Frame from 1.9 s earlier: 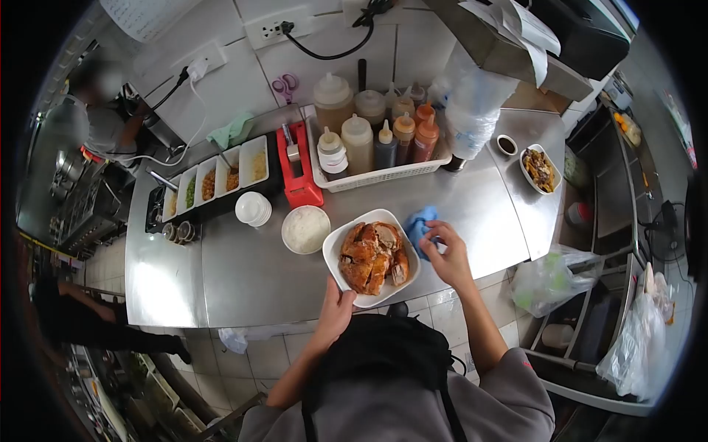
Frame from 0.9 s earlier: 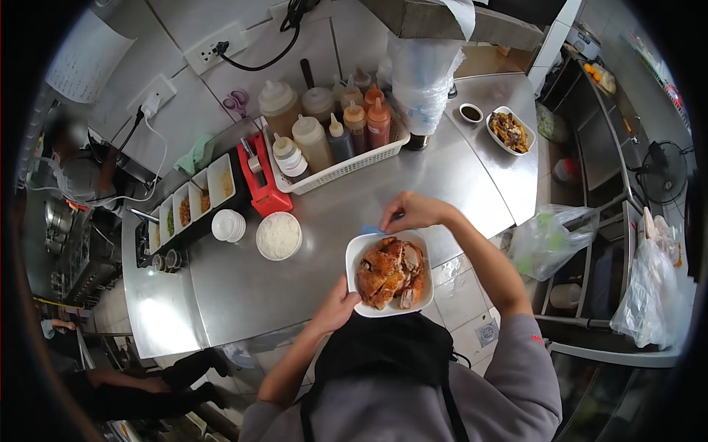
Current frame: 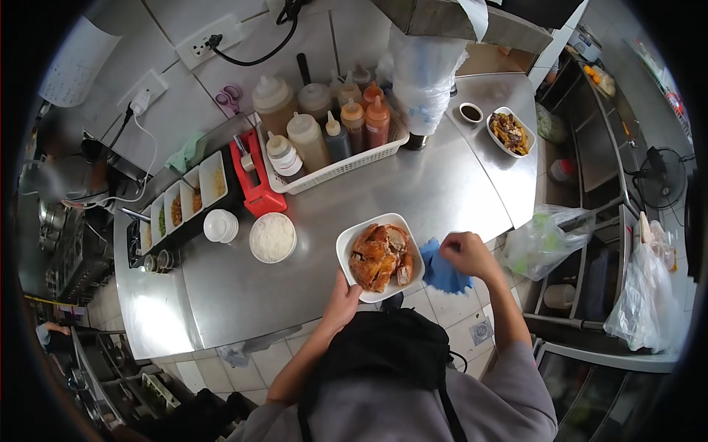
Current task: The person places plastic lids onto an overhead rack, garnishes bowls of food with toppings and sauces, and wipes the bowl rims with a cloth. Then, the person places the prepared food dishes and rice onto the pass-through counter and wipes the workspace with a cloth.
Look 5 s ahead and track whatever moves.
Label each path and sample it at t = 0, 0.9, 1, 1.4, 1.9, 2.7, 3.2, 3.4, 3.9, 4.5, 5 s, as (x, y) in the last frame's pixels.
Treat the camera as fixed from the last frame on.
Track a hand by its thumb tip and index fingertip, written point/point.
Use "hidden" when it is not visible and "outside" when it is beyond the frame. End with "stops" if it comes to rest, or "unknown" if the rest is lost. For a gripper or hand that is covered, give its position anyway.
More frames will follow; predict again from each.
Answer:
white square dish of roast chicken: (379, 257) (390, 239) (395, 239) (398, 238) (402, 232) (402, 232) (406, 227) (407, 226) (408, 226) (412, 238) (409, 244)
blue cloth: (445, 270) (407, 302) (414, 307) (408, 281) (367, 300) (410, 281) (400, 281) (385, 288) (426, 264) (418, 194) (418, 194)
left hand: (357, 284)/(353, 262) (353, 248)/(357, 245) (359, 256)/(364, 253) (364, 263)/(370, 258) (346, 281)/(370, 284) (398, 286)/(400, 281) (377, 251)/(394, 256) (371, 253)/(395, 260) (391, 257)/(388, 248) (374, 267)/(378, 251) (373, 268)/(371, 242)
right hand: (442, 254)/(439, 247) (421, 278)/(419, 269) (429, 280)/(430, 270) (405, 285)/(412, 282) (368, 301)/(363, 285) (408, 284)/(416, 276) (406, 273)/(411, 266) (397, 283)/(399, 273) (446, 266)/(445, 254) (448, 203)/(409, 206) (436, 208)/(440, 208)

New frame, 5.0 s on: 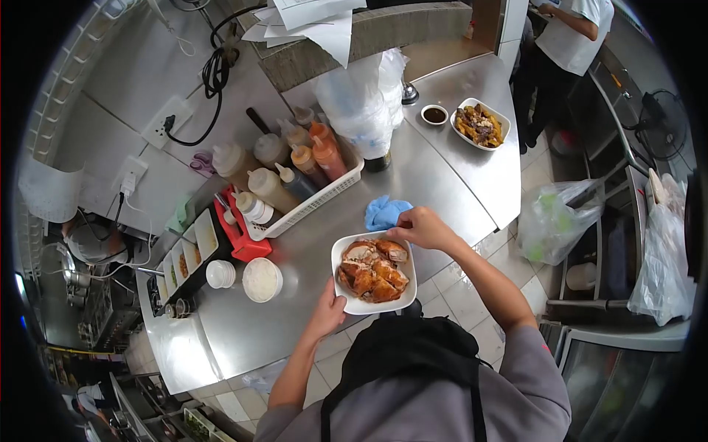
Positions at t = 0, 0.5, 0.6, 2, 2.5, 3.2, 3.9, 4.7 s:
white square dish of roast chicken: (374, 272) (371, 270) (372, 270) (443, 182) (481, 114) (472, 89) stops
white dish of stir-fried vegetables: (480, 124) (480, 124) (480, 124) (476, 130) (444, 64) (439, 49) stops
round bowl of white rice: (262, 280) (262, 280) (262, 280) (262, 280) (262, 280) (262, 280) (262, 280) (420, 191)
left hand: (343, 298)/(341, 274) (345, 297)/(341, 272) (345, 297)/(340, 273) (430, 218)/(421, 201) (475, 130)/(469, 123) (474, 123)/(454, 121) (267, 314)/(244, 309) (406, 215)/(380, 179)
right hand: (394, 232)/(402, 230) (406, 260)/(411, 247) (404, 260)/(411, 246) (503, 112)/(499, 119) (467, 55)/(464, 62) (425, 72)/(418, 68) (320, 258)/(308, 239) (458, 195)/(462, 183)

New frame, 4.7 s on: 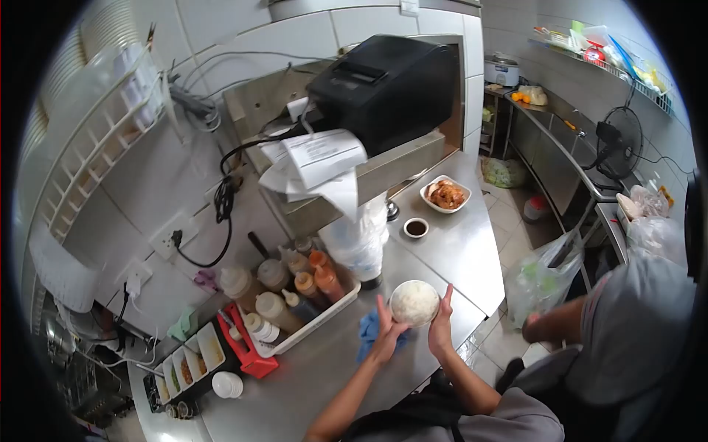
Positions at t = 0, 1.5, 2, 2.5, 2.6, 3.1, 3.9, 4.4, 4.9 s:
blue cloth: (372, 334) (372, 334) (372, 334) (372, 334) (372, 334) (372, 334) (376, 341) (380, 329) (360, 349)
round bowl of white rice: (414, 303) (450, 225) stops
white paper order ticket: (409, 7) (409, 7) (425, 2) (470, 210) (474, 216) (421, 217) (323, 94) (314, 169) (314, 169)
left hand: (404, 325)/(376, 297) (453, 256)/(452, 255) (421, 342)/(403, 334) (475, 228)/(450, 221) (468, 232)/(443, 227) (418, 245)/(408, 228) (324, 75)/(295, 78) (317, 173)/(272, 156) (356, 430)/(334, 426)
right hand: (447, 300)/(448, 287) (443, 77)/(442, 72) (426, 14)/(423, 15) (490, 251)/(487, 237) (487, 244)/(486, 215) (450, 266)/(444, 252) (384, 328)/(376, 329) (382, 308)/(373, 311) (373, 364)/(360, 360)

